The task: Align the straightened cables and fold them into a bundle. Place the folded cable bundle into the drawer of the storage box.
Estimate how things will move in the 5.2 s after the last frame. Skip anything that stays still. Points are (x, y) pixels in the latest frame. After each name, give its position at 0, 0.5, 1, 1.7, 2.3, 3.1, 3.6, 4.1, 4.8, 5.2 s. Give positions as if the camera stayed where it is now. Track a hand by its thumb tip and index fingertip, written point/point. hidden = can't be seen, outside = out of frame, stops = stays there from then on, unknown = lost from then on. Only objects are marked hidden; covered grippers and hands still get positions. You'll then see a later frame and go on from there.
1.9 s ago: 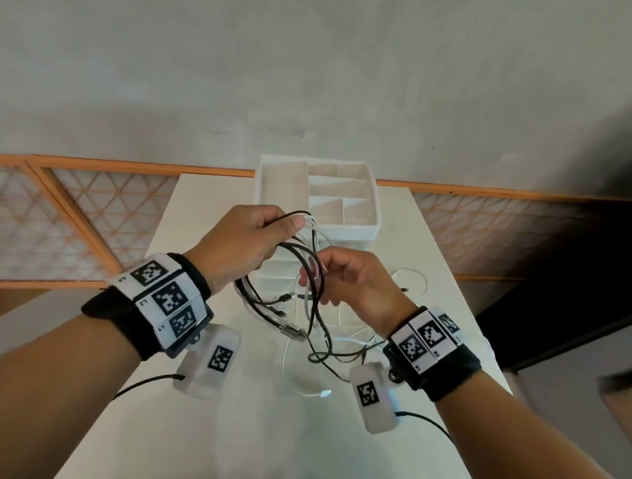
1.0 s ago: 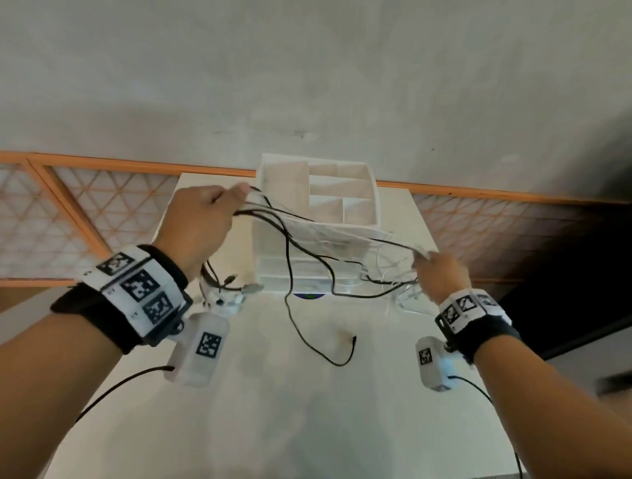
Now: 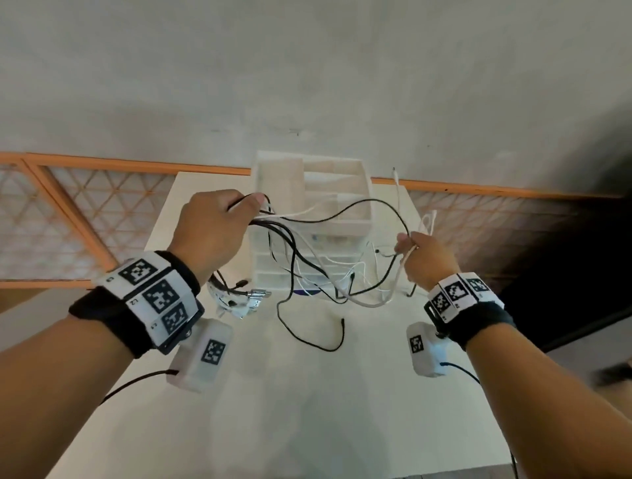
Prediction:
bundle of black and white cables: (316, 252) (314, 254) (301, 243) (319, 214) (319, 266) (343, 207) (343, 225) (342, 281) (312, 339) (283, 359)
left hand: (259, 188)/(233, 223) (259, 195)/(233, 230) (255, 166)/(229, 206) (254, 147)/(230, 194) (297, 216)/(282, 250) (281, 235)/(272, 280) (279, 229)/(273, 261) (297, 276)/(292, 279) (254, 347)/(253, 359) (274, 377)/(267, 379)
right hand: (402, 233)/(394, 247) (411, 220)/(400, 247) (422, 272)/(419, 234) (388, 252)/(398, 266) (358, 258)/(367, 209) (411, 143)/(411, 157) (419, 204)/(412, 196) (402, 296)/(396, 264) (312, 363)/(321, 327) (291, 360)/(279, 357)

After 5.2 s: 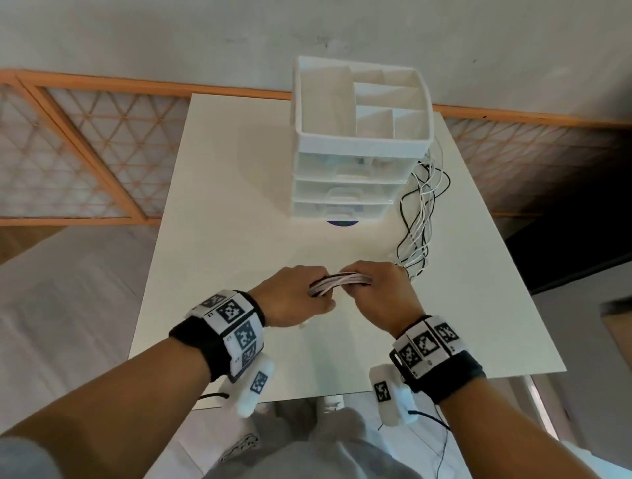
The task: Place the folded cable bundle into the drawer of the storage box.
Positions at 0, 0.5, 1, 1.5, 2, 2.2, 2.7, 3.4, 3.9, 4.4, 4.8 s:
bundle of black and white cables: (341, 281) (375, 279) (380, 277) (362, 286) (338, 289) (362, 282) (351, 286) (348, 222) (327, 242) (326, 238) (354, 263)
left hand: (334, 297)/(326, 299) (377, 289)/(369, 291) (349, 256)/(363, 268) (333, 266)/(345, 278) (305, 260)/(315, 272) (369, 249)/(351, 276) (361, 253)/(339, 299) (366, 197)/(337, 236) (346, 201)/(342, 234) (363, 215)/(357, 245) (382, 275)/(361, 283)
right hand: (348, 282)/(335, 280) (383, 286)/(355, 273) (382, 280)/(369, 259) (353, 294)/(344, 278) (334, 286)/(327, 285) (337, 285)/(337, 298) (352, 278)/(343, 283) (372, 238)/(360, 252) (349, 268)/(348, 253) (362, 262)/(359, 256) (355, 234)/(333, 205)

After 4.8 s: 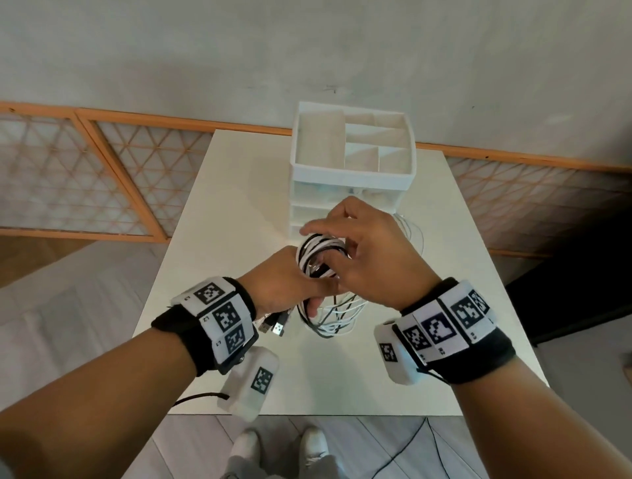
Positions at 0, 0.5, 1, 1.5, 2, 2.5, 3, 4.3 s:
bundle of black and white cables: (321, 277) (302, 255) (316, 279) (294, 256) (304, 243) (291, 237) (296, 227) (305, 244)
left hand: (346, 289)/(327, 296) (332, 236)/(321, 261) (336, 310)/(313, 296) (314, 262)/(288, 275) (346, 223)/(326, 253) (318, 213)/(312, 236) (325, 214)/(319, 230) (340, 245)/(318, 259)
right hand: (324, 250)/(305, 224) (303, 306)/(295, 258) (370, 268)/(377, 276) (348, 261)/(366, 276) (340, 239)/(330, 251) (316, 281)/(303, 248) (338, 273)/(338, 263) (333, 275)/(356, 291)

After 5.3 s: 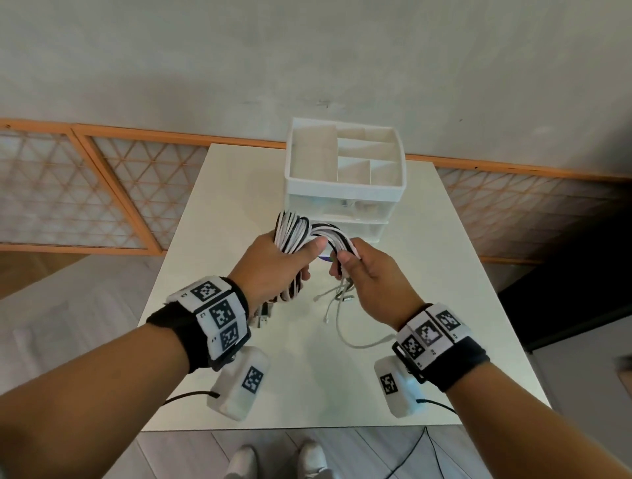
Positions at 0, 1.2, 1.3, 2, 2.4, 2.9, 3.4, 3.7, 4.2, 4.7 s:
bundle of black and white cables: (298, 249) (290, 230) (281, 226) (323, 272) (290, 259) (293, 269) (301, 265) (301, 269) (296, 276) (300, 270)
left hand: (322, 239)/(310, 259) (319, 230)/(317, 224) (316, 229)/(315, 221) (335, 291)/(331, 269) (311, 265)/(304, 268) (317, 276)/(311, 282) (341, 256)/(330, 262) (325, 271)/(317, 277) (326, 272)/(325, 268) (333, 277)/(339, 271)
right hand: (344, 251)/(338, 264) (291, 283)/(301, 289) (305, 290)/(319, 308) (339, 271)/(351, 278) (339, 264)/(338, 283) (328, 272)/(321, 286) (323, 271)/(319, 272) (321, 279)/(326, 282) (336, 238)/(329, 238) (323, 254)/(328, 244)

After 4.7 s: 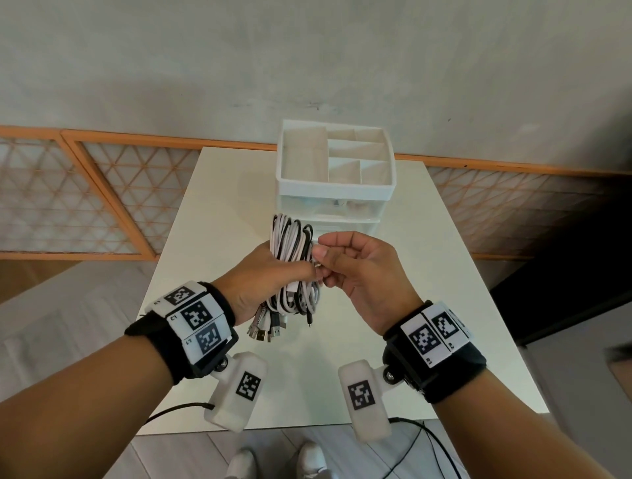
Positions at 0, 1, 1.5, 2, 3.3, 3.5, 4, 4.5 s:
bundle of black and white cables: (292, 269) (324, 264) (337, 262) (304, 247) (377, 222) (367, 213) (318, 237) (320, 241)
translucent plastic drawer: (336, 245) (336, 245) (336, 245) (336, 245) (336, 245) (336, 247) (322, 262) (328, 269)
left hand: (324, 274)/(330, 268) (346, 268)/(349, 266) (368, 272)/(362, 264) (320, 260)/(320, 248) (345, 278)/(345, 275) (337, 259)/(339, 251) (304, 256)/(300, 253) (322, 251)/(331, 251)
right hand: (315, 253)/(320, 243) (316, 300)/(320, 224) (321, 294)/(331, 241) (289, 274)/(301, 221) (367, 242)/(376, 209) (357, 234)/(367, 198) (324, 260)/(315, 221) (318, 269)/(319, 237)

